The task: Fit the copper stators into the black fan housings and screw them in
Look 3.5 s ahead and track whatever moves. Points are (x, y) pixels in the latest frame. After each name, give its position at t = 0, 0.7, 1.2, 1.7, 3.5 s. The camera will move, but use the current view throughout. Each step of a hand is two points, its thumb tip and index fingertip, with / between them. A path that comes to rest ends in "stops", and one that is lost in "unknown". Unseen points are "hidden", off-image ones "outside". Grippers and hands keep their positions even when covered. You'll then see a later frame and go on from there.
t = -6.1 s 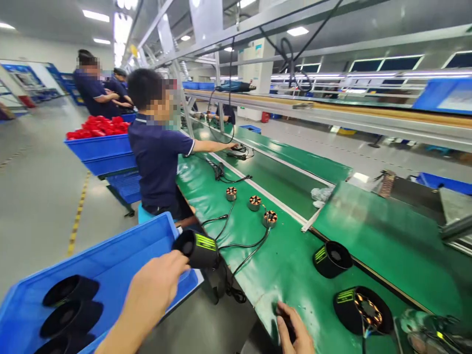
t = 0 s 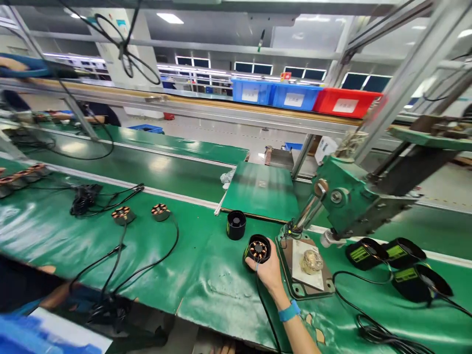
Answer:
black fan housing: (257, 253) (329, 271) (323, 255) (314, 250) (323, 251)
copper stator with cord: (258, 250) (329, 269) (323, 254) (316, 247) (324, 249)
right hand: (248, 259)/(262, 240) (316, 274)/(334, 254) (313, 263)/(326, 239) (404, 233)/(407, 212) unknown

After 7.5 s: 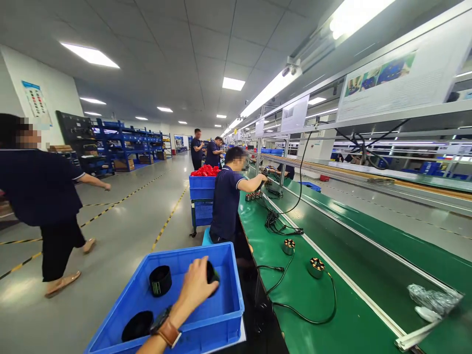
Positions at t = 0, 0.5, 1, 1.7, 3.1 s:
black fan housing: (210, 273) outside outside outside outside
copper stator with cord: (316, 266) (316, 266) (316, 266) (316, 266) outside

